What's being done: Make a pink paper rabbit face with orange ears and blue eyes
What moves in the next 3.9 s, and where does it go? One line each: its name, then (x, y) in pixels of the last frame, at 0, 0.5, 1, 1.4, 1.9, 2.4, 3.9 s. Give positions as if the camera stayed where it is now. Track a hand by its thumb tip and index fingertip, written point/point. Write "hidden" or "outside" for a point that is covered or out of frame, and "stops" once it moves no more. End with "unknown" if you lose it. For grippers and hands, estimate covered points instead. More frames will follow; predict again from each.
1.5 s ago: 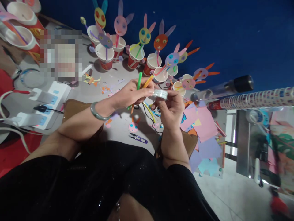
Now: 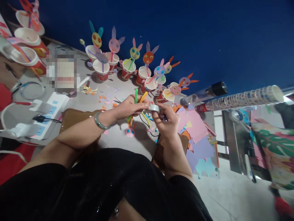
roll of clear tape: (154, 108) (156, 110) (151, 96) (152, 95) (154, 99) (154, 99) (151, 96)
bunch of green, yellow and orange straws: (138, 102) (139, 102) (137, 94) (137, 94) (140, 99) (141, 100) (137, 97)
purple thread snips: (164, 117) (171, 113) (161, 112) (150, 109) (152, 108) (153, 107) (141, 136)
left hand: (152, 106)/(147, 108) (155, 110)/(145, 110) (148, 96)/(142, 99) (147, 96)/(145, 98) (150, 102)/(144, 104) (149, 102)/(145, 103) (146, 99)/(143, 101)
right hand: (154, 112)/(156, 105) (154, 112)/(157, 109) (162, 111)/(153, 119) (150, 108)/(145, 119) (152, 105)/(146, 115) (152, 105)/(148, 115) (143, 138)/(144, 139)

